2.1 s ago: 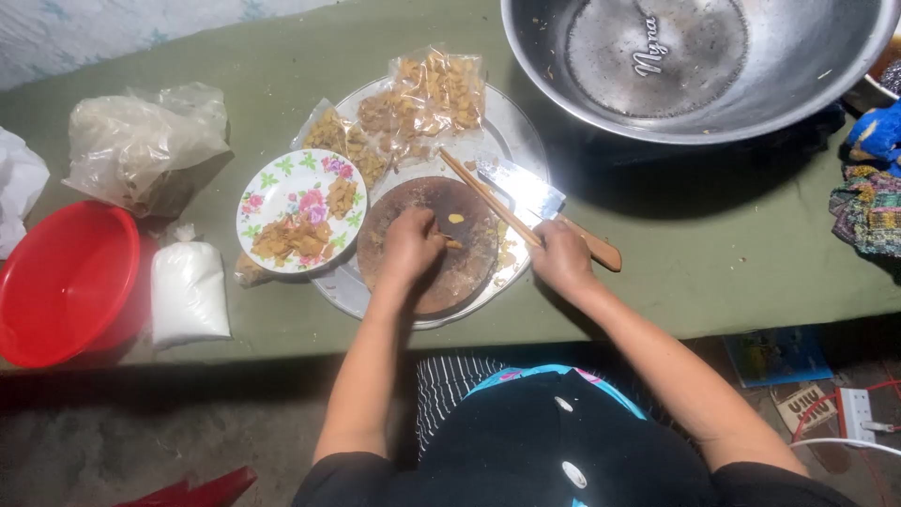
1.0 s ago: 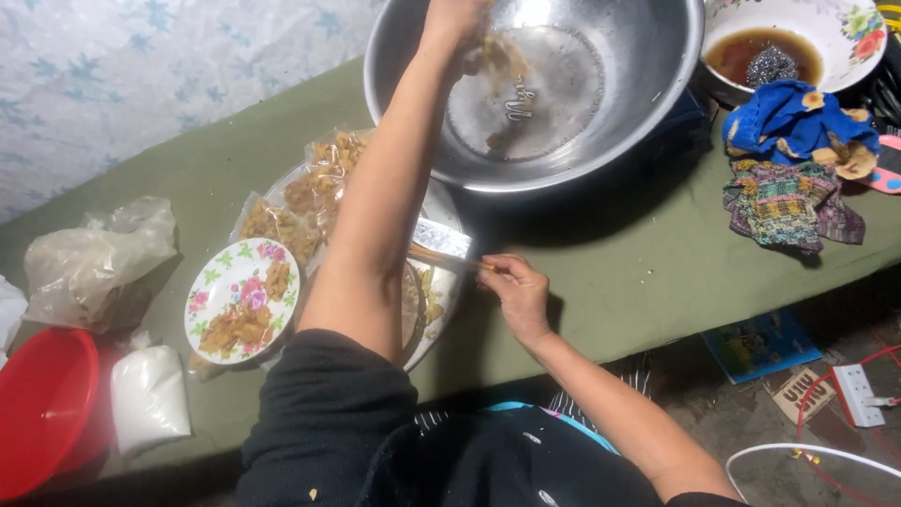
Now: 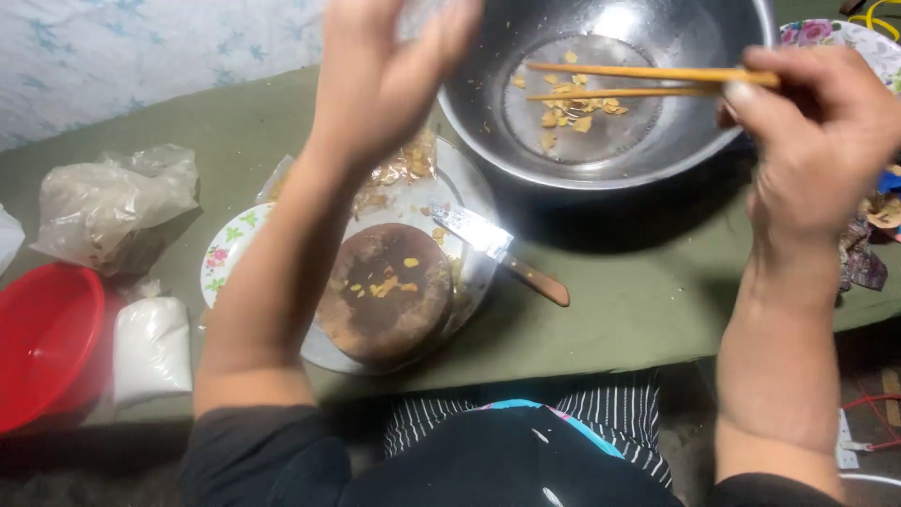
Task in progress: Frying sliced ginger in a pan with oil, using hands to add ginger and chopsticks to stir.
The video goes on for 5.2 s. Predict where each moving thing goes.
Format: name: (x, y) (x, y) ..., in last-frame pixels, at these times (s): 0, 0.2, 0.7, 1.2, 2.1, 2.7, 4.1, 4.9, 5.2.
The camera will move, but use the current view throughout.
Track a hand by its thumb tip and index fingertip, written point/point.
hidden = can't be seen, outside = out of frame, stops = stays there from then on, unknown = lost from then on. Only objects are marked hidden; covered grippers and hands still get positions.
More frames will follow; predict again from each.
pair of wooden chopsticks: (653, 80) (614, 79) (592, 87) (647, 57) (631, 74) (574, 62) (659, 61) (577, 77) (682, 43)
handful of ginger slices: (572, 104) (568, 100) (573, 95) (585, 96) (579, 91) (565, 95) (571, 90) (554, 91) (576, 87)
right hand: (728, 91)/(751, 63) (652, 46)/(657, 16) (607, 40)/(620, 40) (705, 15)/(697, 24) (666, 45)/(672, 42) (582, 51)/(581, 55) (685, 37)/(691, 38) (600, 56)/(601, 60) (695, 26)/(696, 29)

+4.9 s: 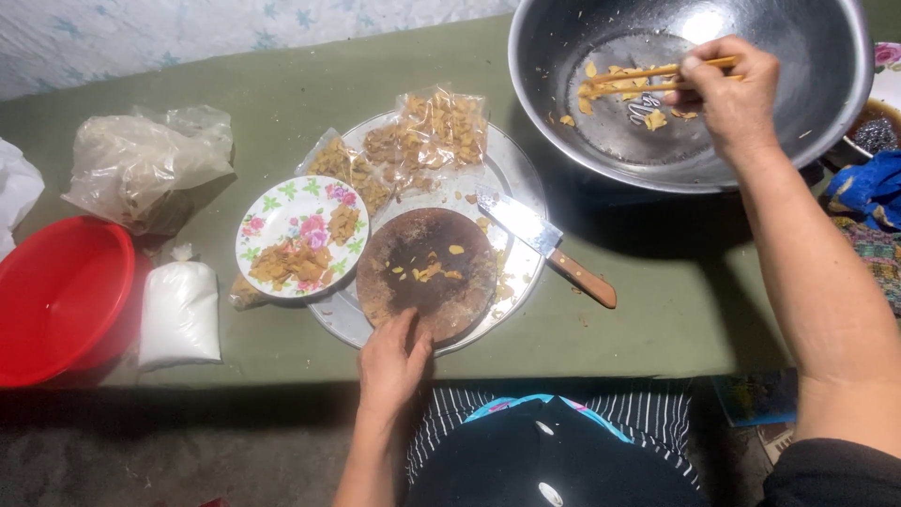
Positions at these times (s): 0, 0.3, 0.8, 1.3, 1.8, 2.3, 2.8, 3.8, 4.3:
pair of wooden chopsticks: (659, 77) (771, 54) (668, 94) (744, 66) (673, 92) (744, 103) (780, 78) (733, 58) (652, 95)
handful of ginger slices: (626, 90) (644, 88) (623, 95) (625, 93) (619, 91) (630, 91) (636, 93) (624, 90) (607, 93)
right hand: (688, 58)/(689, 62) (789, 37)/(789, 41) (703, 73)/(709, 73) (759, 54)/(758, 50) (699, 75)/(703, 75) (769, 82)/(766, 85) (823, 55)/(831, 53) (757, 43)/(754, 46) (676, 71)/(678, 75)

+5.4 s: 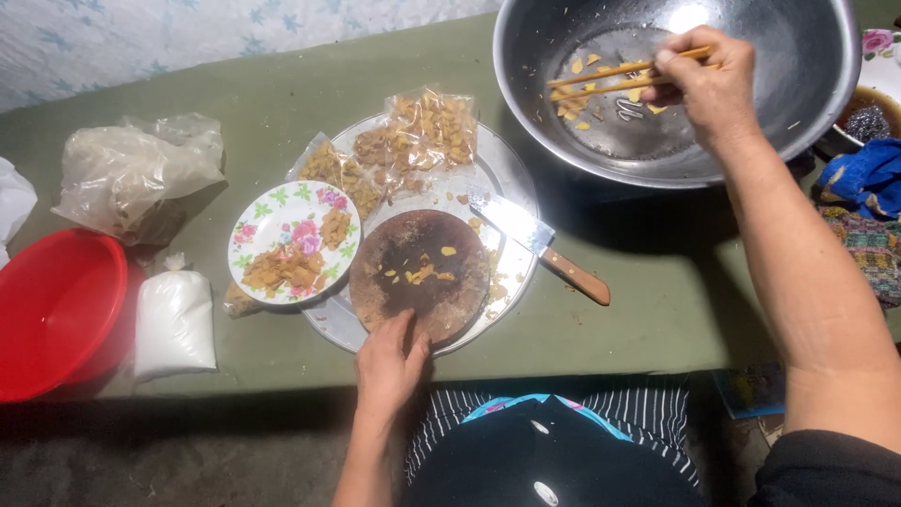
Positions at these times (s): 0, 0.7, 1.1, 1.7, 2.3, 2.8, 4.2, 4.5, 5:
pair of wooden chopsticks: (633, 75) (727, 66) (683, 82) (718, 61) (700, 66) (718, 91) (684, 106) (698, 98) (641, 92)
handful of ginger slices: (597, 87) (621, 88) (615, 88) (632, 84) (632, 87) (629, 92) (628, 95) stops
right hand: (659, 52)/(661, 56) (753, 46)/(754, 52) (719, 55)/(722, 64) (740, 46)/(739, 48) (725, 50)/(727, 51) (756, 68)/(757, 76) (722, 83)/(727, 90) (734, 78)/(740, 86) (671, 77)/(673, 84)

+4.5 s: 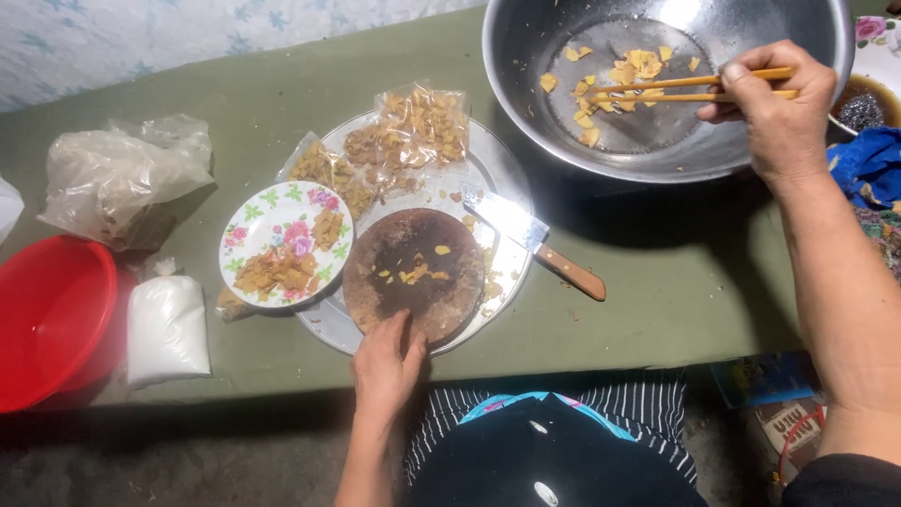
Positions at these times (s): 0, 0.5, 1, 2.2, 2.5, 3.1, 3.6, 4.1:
pair of wooden chopsticks: (690, 89) (632, 83) (662, 61) (705, 36) (704, 51) (707, 33) (742, 37) (732, 28)
right hand: (726, 68)/(732, 76) (662, 67)/(664, 75) (686, 39)/(693, 48) (731, 15)/(731, 24) (727, 27)/(729, 39) (732, 11)/(732, 21) (777, 10)/(778, 20) outside/(783, 6)

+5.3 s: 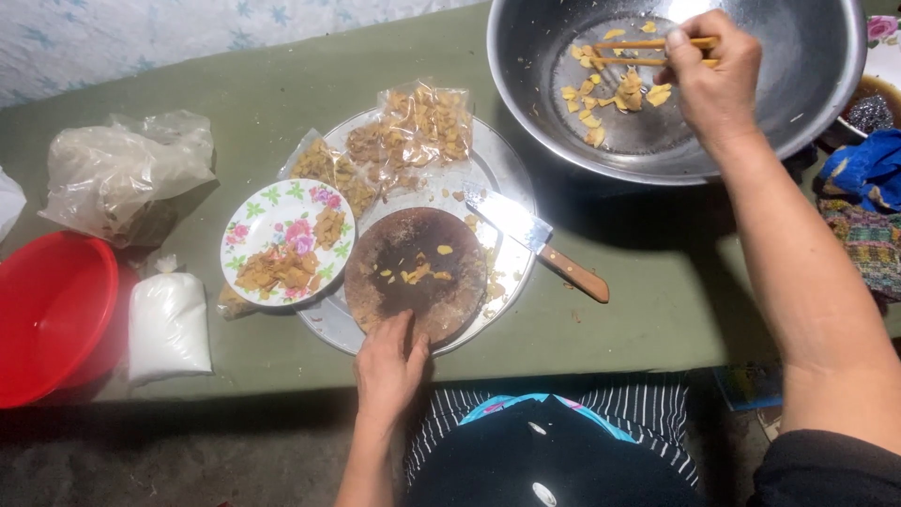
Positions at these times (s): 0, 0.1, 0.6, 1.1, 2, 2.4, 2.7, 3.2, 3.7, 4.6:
pair of wooden chopsticks: (656, 52) (656, 53) (684, 57) (733, 75) (719, 96) (678, 71) (646, 50) (754, 51) (720, 47) (767, 63)
handful of ginger slices: (614, 85) (614, 84) (617, 83) (625, 79) (639, 91) (633, 90) (607, 90) (631, 88) (630, 82) (640, 86)
small bunch of ginger slices: (418, 270) (418, 270) (418, 270) (418, 270) (418, 270) (426, 266) (434, 253) (431, 272) (418, 261) hidden
left hand: (423, 335)/(408, 311) (423, 336)/(407, 312) (422, 336)/(409, 311) (424, 335)/(409, 310) (412, 298)/(393, 275) (426, 264)/(410, 248) (463, 260)/(441, 241) (422, 273)/(422, 269) (422, 278)/(423, 270) (427, 271)/(426, 271)
right hand: (677, 29)/(677, 44) (669, 31)/(671, 47) (702, 33)/(701, 47) (771, 43)/(784, 48) (768, 73)/(765, 82) (781, 57)/(764, 62) (667, 40)/(671, 57) (822, 29)/(802, 36) (753, 24)/(748, 40) (847, 36)/(835, 37)

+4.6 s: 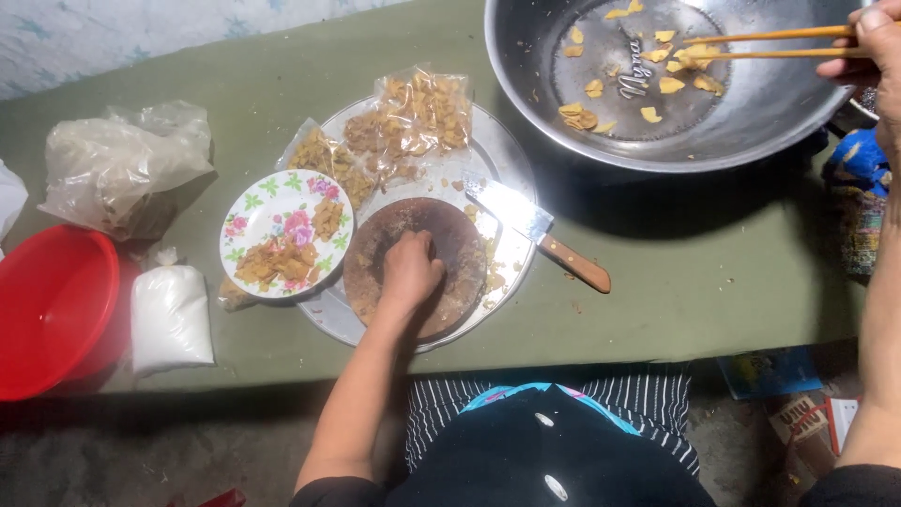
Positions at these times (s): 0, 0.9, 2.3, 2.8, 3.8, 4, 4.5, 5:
pair of wooden chopsticks: (781, 44) (763, 57) (697, 77) (767, 59) (829, 52) (772, 70) (674, 84) (713, 55)
handful of ginger slices: (648, 70) (651, 66) (622, 90) (628, 78) (640, 69) (636, 70) (614, 71) (629, 68)
left hand: (429, 263)/(428, 264) (595, 17)/(604, 11) (417, 272)/(405, 272) (411, 278)/(409, 279) (575, 0)/outside (540, 93)/(549, 79) (539, 329)/(537, 305) (541, 329)/(539, 302)
right hand: (868, 13)/(856, 15) (795, 43)/(793, 51) (728, 59)/(728, 64) (849, 41)/(839, 38) (866, 40)/(868, 43) (798, 60)/(795, 68) (702, 70)/(700, 73) (738, 42)/(737, 49)

